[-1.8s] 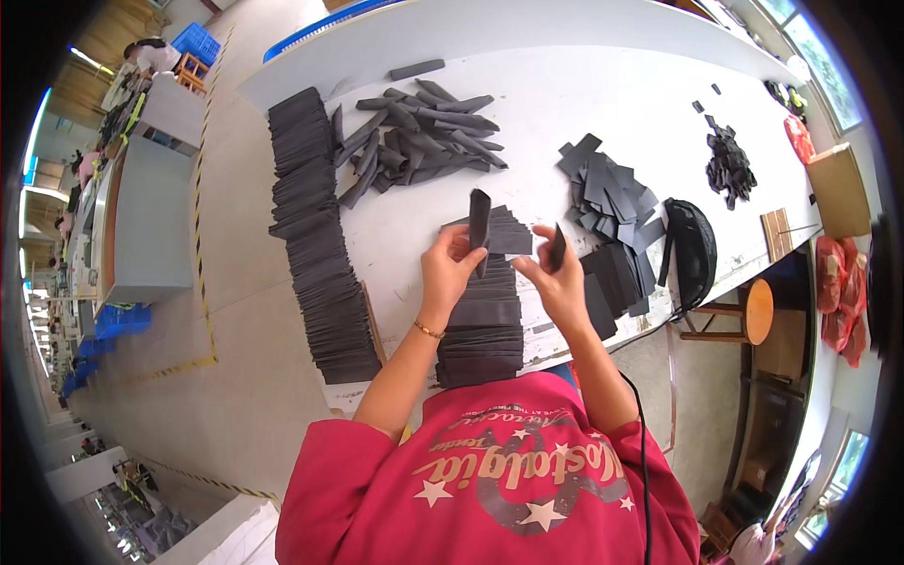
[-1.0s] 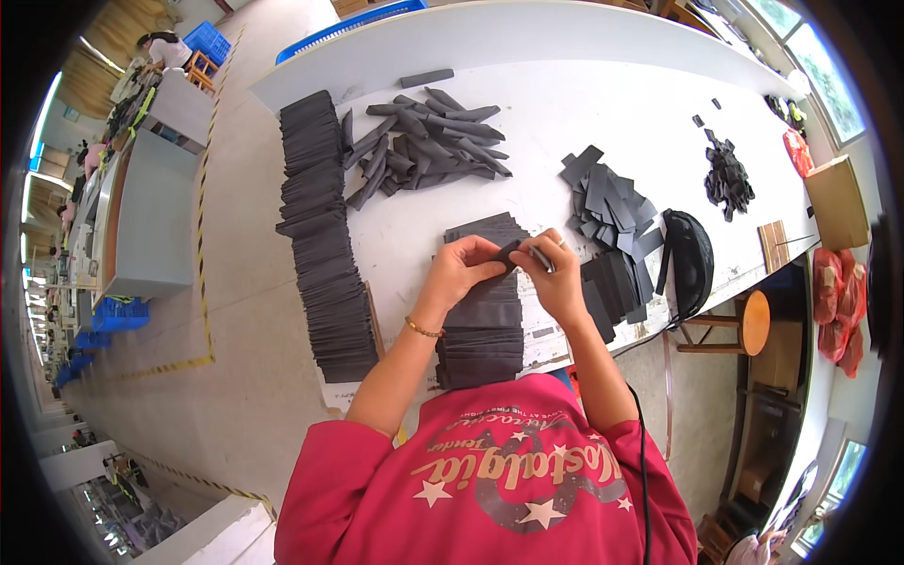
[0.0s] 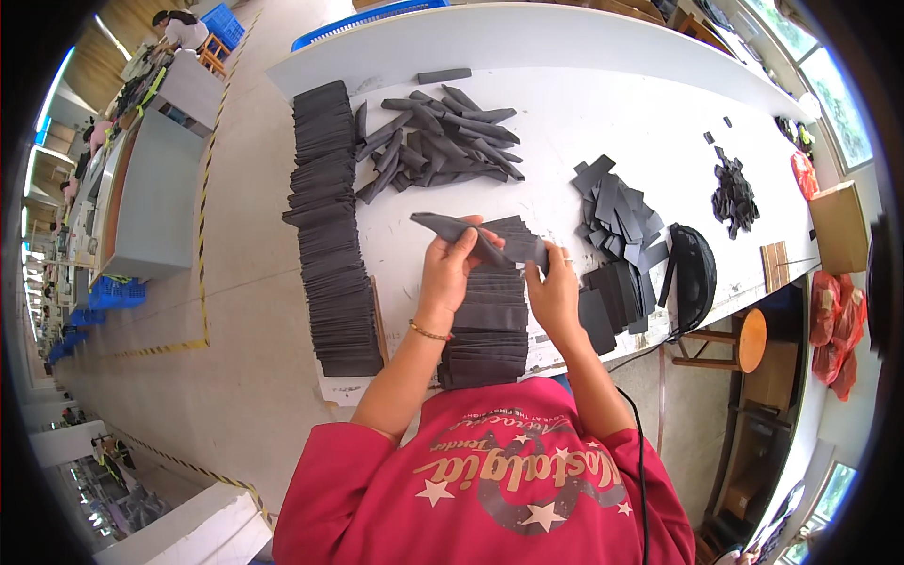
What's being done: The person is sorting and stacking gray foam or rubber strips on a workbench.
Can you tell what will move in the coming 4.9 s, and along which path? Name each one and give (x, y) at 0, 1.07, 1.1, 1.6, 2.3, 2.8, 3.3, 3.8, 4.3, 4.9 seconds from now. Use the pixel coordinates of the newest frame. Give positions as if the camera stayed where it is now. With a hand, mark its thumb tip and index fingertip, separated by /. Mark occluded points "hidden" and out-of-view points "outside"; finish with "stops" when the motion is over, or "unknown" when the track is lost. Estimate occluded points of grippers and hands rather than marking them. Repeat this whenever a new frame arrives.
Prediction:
gray fabric sleeve: (460, 234) (464, 247) (462, 247) (465, 249) (450, 241) (444, 244) stops
flat black insert strip: (541, 257) (538, 261) (537, 261) (511, 268) (500, 275) (492, 268) (489, 264) hidden hidden hidden
left hand: (475, 230)/(480, 216) (481, 245)/(483, 240) (472, 238)/(476, 235) (473, 236)/(480, 238) (488, 238)/(500, 226) (473, 236)/(490, 231) (465, 234)/(484, 228) (457, 232)/(474, 224) (463, 238)/(479, 234) (436, 227)/(457, 216)
right hand: (521, 266)/(530, 256) (523, 284)/(536, 258) (526, 282)/(539, 254) (523, 283)/(517, 263) (496, 285)/(511, 259) (500, 288)/(510, 276) (494, 281)/(499, 274) (508, 288)/(513, 280) (497, 279)/(496, 277) (495, 282)/(502, 276)

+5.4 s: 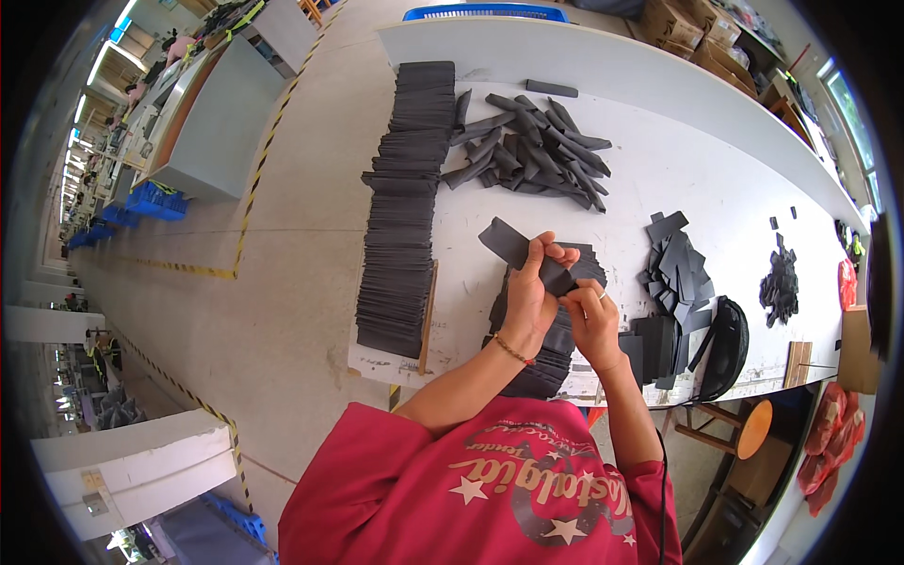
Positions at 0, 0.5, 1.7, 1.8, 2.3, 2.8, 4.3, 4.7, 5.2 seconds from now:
gray fabric sleeve: (527, 256) (530, 256) (539, 249) (543, 256) (556, 252) (564, 275) (579, 276) stops
gray fabric sleeve: (466, 169) (466, 169) (466, 169) (466, 169) (466, 169) (466, 169) (524, 226) (543, 243) (548, 256)
flat black insert strip: hidden hidden (644, 362) (644, 362) (644, 362) (644, 362) (624, 358) (634, 339) (608, 323)
left hand: (532, 240)/(552, 236) (535, 241)/(555, 236) (543, 230)/(567, 226) (542, 232)/(568, 229) (536, 245)/(542, 249) (535, 252)/(539, 260) (514, 224)/(520, 229) (540, 245)/(541, 246) (550, 250)/(558, 254)
right hand: (566, 298)/(573, 299) (568, 298)/(572, 297) (589, 276)/(581, 281) (583, 282)/(577, 288) (592, 296)/(607, 275) (595, 293)/(591, 291) (610, 368)/(611, 366) (615, 335)/(630, 338) (581, 330)/(600, 312)

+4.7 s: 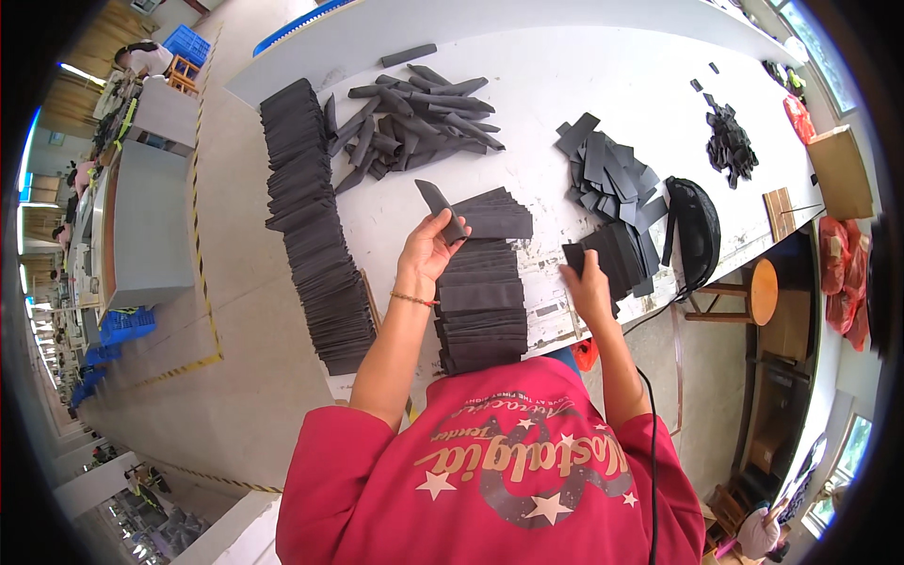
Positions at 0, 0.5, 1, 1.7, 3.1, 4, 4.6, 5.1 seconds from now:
gray fabric sleeve: (442, 210) (451, 221) (464, 227) (438, 227) (440, 230) stops
flat black insert strip: (579, 264) (522, 269) (506, 254) (485, 263) hidden hidden hidden hidden
left hand: (444, 213)/(447, 213) (455, 213)/(466, 212) (472, 220)/(477, 218) (480, 219)/(491, 212) (451, 213)/(475, 202) (447, 214)/(468, 202) (429, 204)/(453, 193) (396, 205)/(413, 191)
right hand: (564, 266)/(582, 262) (514, 280)/(526, 254) (520, 259)/(524, 253) (489, 266)/(497, 237) (500, 254)/(501, 249) (497, 262)/(501, 256) (492, 227)/(486, 233) (485, 248)/(489, 244)

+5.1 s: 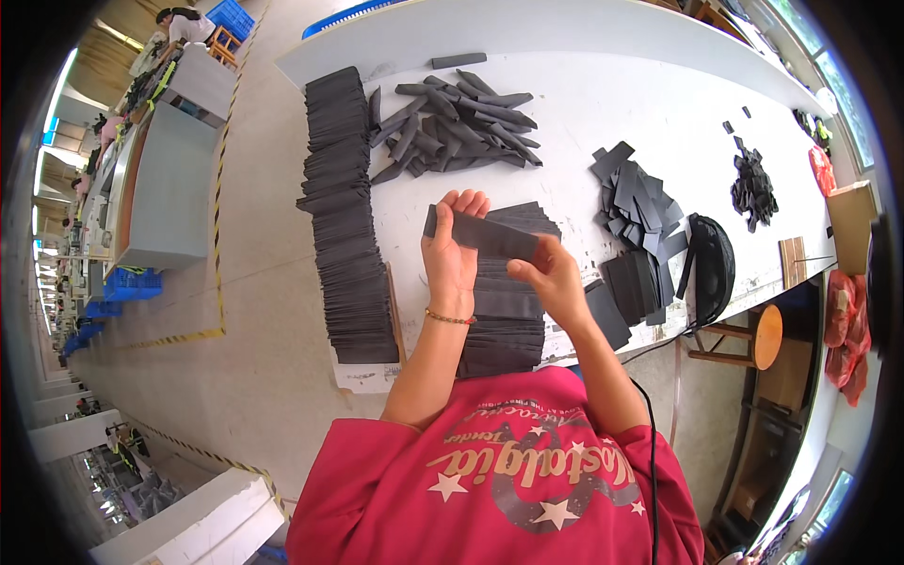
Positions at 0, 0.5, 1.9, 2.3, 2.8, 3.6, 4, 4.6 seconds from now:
gray fabric sleeve: (483, 234) (477, 229) (523, 237) (523, 237) (523, 237) hidden hidden hidden
gray fabric sleeve: (391, 169) (391, 169) (391, 169) (383, 176) (411, 212) (510, 216) (484, 224) (476, 227)
flat black insert strip: (607, 316) (607, 316) hidden (597, 310) (593, 304) (528, 282) (528, 282) (557, 255)
left hand: (439, 203)/(456, 193) (432, 199)/(453, 188) (387, 166)/(384, 165) (393, 179)/(389, 176) (413, 219)/(407, 215) (494, 237)/(505, 229) (497, 231)/(508, 225) (483, 223)/(495, 214)
right hand: (518, 257)/(521, 254) (518, 246)/(518, 231) (586, 287)/(592, 286) (591, 313)/(606, 304) (604, 315)/(611, 290) (528, 281)/(520, 268) (535, 282)/(522, 271) (539, 254)/(548, 234)

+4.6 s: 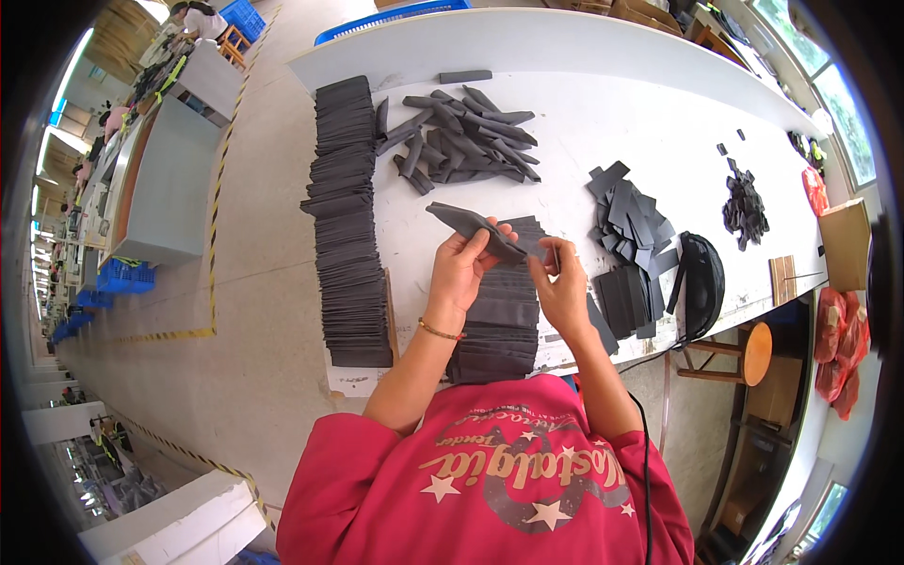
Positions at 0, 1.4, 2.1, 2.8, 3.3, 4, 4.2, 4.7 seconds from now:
gray fabric sleeve: (477, 232) (474, 235) (477, 230) (455, 231) (458, 239) (464, 233) stops
flat black insert strip: (552, 263) (523, 261) (528, 254) (509, 267) (513, 262) hidden hidden hidden
left hand: (483, 229)/(495, 221) (477, 226)/(489, 224) (483, 227)/(492, 217) (491, 230)/(512, 227) (489, 228)/(510, 224) (482, 221)/(503, 212) (481, 222)/(502, 212) (470, 216)/(493, 205)
right hand: (535, 261)/(545, 243) (530, 273)/(531, 256) (534, 266)/(533, 244) (510, 276)/(515, 259) (523, 280)/(527, 264) (520, 266)/(523, 259) (518, 266)/(521, 259) (522, 248)/(525, 249)

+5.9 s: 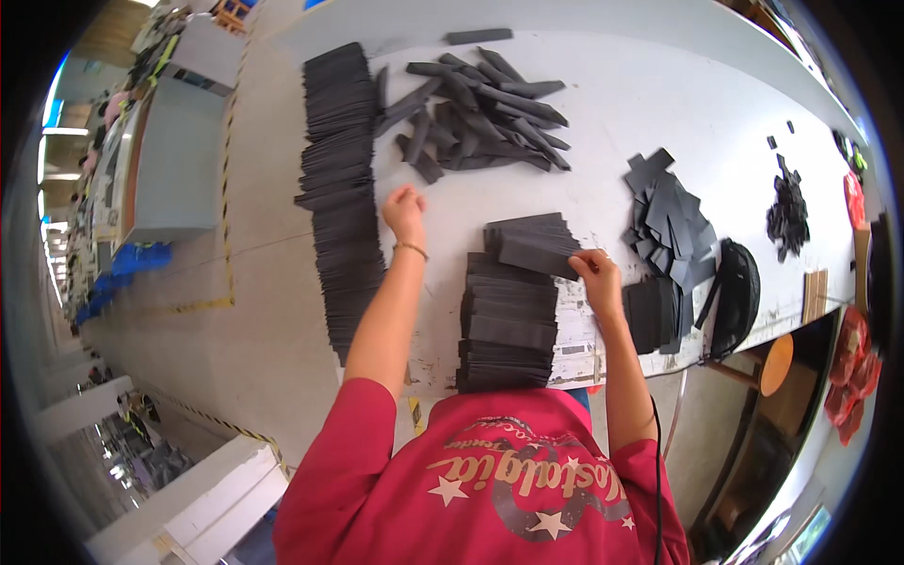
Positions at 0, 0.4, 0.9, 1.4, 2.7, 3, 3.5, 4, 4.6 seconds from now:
gray fabric sleeve: (417, 138) (413, 139) (449, 221) (479, 250) (493, 271) (485, 283) (460, 284) (482, 289) (478, 285)
flat black insert strip: hidden (606, 325) (609, 321) (552, 329) (553, 303) (545, 310) (535, 307) (554, 306) hidden
left hand: (412, 187)/(411, 184) (410, 168)/(408, 172) (445, 220)/(448, 221) (485, 237)/(492, 230) (516, 269)/(511, 245) (530, 274)/(527, 246) (508, 264)/(533, 263) (484, 247)/(511, 234) (500, 264)/(529, 253)
right hand: (573, 260)/(577, 256) (602, 337)/(620, 321) (600, 333)/(612, 333) (551, 337)/(567, 319) (552, 308)/(560, 293) (538, 307)/(554, 291) (547, 325)/(557, 314) (558, 323)/(562, 318) (543, 312)/(552, 310)

